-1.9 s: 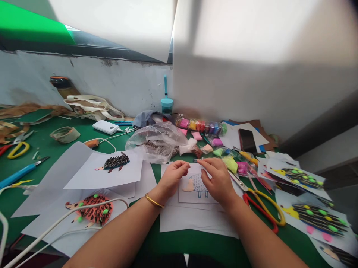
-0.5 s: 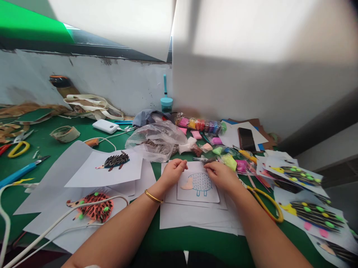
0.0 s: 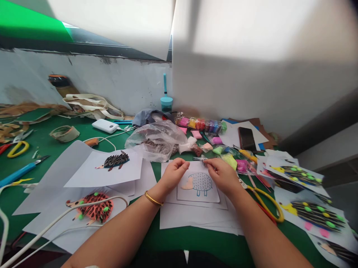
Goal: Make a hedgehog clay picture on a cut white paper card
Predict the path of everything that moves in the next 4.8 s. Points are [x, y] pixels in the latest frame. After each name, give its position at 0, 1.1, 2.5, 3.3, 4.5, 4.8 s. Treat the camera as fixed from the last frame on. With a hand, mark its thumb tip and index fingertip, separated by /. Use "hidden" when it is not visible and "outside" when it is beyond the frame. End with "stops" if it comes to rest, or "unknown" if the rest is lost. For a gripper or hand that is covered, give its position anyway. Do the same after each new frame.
left hand: [190, 163]/[188, 169] [196, 168]/[194, 174] [190, 162]/[194, 171] [186, 175]/[187, 172] stops
right hand: [209, 165]/[203, 163] [198, 172]/[193, 167] [196, 170]/[193, 170] [193, 181]/[190, 181] stops

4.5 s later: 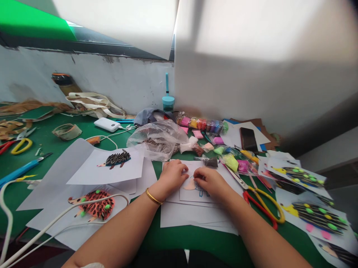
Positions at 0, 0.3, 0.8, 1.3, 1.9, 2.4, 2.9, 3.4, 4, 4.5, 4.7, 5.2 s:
small bag of black clay: [211, 163] [211, 163] [211, 163] [211, 163] [208, 162] [206, 158] [198, 165] [195, 169] [196, 166] [200, 165] [199, 166] [201, 171]
left hand: [187, 175]/[187, 171] [187, 175]/[187, 171] [187, 175]/[187, 171] [187, 176]/[187, 171] [187, 175]/[187, 171] [187, 170]/[188, 168] [192, 167]/[194, 164] [192, 168]/[192, 168] [192, 168]/[193, 164] [197, 172]/[198, 166] [195, 170]/[196, 165] [196, 169]/[194, 161]
right hand: [196, 178]/[193, 179] [195, 179]/[190, 180] [194, 180]/[190, 182] [200, 181]/[191, 181] [206, 169]/[200, 164] [211, 162]/[207, 158] [203, 168]/[197, 163] [199, 170]/[194, 166] [197, 172]/[193, 164] [198, 170]/[194, 159] [197, 170]/[195, 158] [201, 168]/[198, 167]

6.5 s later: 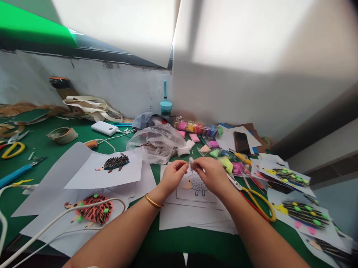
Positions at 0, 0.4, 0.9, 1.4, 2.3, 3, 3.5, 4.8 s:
right hand: [196, 167]/[194, 168] [194, 172]/[191, 170] [195, 173]/[191, 171] [195, 172]/[191, 169] [194, 173]/[190, 172] [200, 166]/[197, 164] [201, 166]/[197, 160] [203, 166]/[197, 160]

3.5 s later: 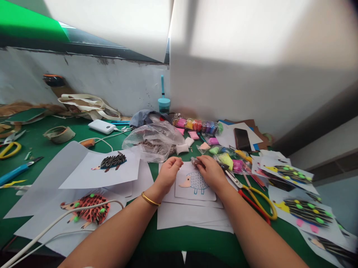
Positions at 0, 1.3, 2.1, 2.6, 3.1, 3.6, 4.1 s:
small bag of brown clay: [195, 162] [195, 161] [190, 168] [192, 166] [196, 161] hidden hidden
left hand: [183, 159]/[182, 165] [184, 160]/[182, 164] [189, 168]/[190, 166] [182, 162]/[182, 165] [185, 160]/[184, 165] [186, 160]/[183, 171] [189, 165]/[188, 172]
right hand: [199, 164]/[196, 158] [202, 164]/[196, 157] [195, 170]/[187, 165] [197, 167]/[191, 162] [203, 166]/[195, 156] [197, 170]/[191, 162] [194, 172]/[189, 165]

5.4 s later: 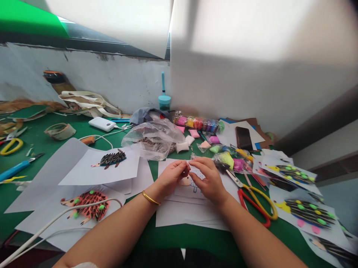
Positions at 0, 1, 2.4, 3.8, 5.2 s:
left hand: [187, 162]/[188, 171] [179, 154]/[183, 162] [177, 153]/[181, 162] [179, 154]/[183, 163] [181, 168]/[187, 165]
right hand: [192, 172]/[189, 164] [181, 181]/[178, 181] [185, 184]/[177, 183] [202, 164]/[199, 153] [199, 160]/[198, 150]

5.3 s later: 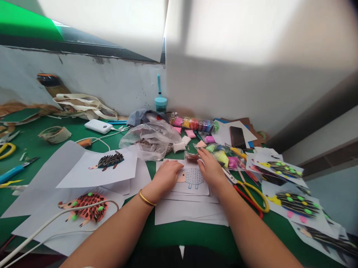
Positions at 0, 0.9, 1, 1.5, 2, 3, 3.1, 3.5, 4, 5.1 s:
white card with hedgehog drawing: [191, 178] [195, 190] [195, 190] [195, 191] [195, 189] [190, 183] [189, 183] [189, 179] [184, 181] [183, 182]
pink sculpting tool: hidden hidden hidden hidden hidden [228, 192] [223, 194] [214, 192] [201, 195] [187, 195]
left hand: [180, 170]/[186, 168] [179, 191]/[185, 185] [179, 192]/[186, 185] [180, 191]/[186, 185] [180, 192]/[188, 181] [177, 187]/[181, 176] [177, 187]/[181, 176] [181, 190]/[187, 188] [182, 201]/[186, 174] [183, 203]/[185, 173]
right hand: [201, 159]/[198, 150] [234, 179]/[235, 176] [233, 180]/[233, 176] [228, 173]/[229, 171] [224, 170]/[226, 169] [236, 187]/[235, 189] [228, 190]/[228, 194] [211, 190]/[208, 190] [199, 194]/[196, 193] [195, 202]/[188, 202]

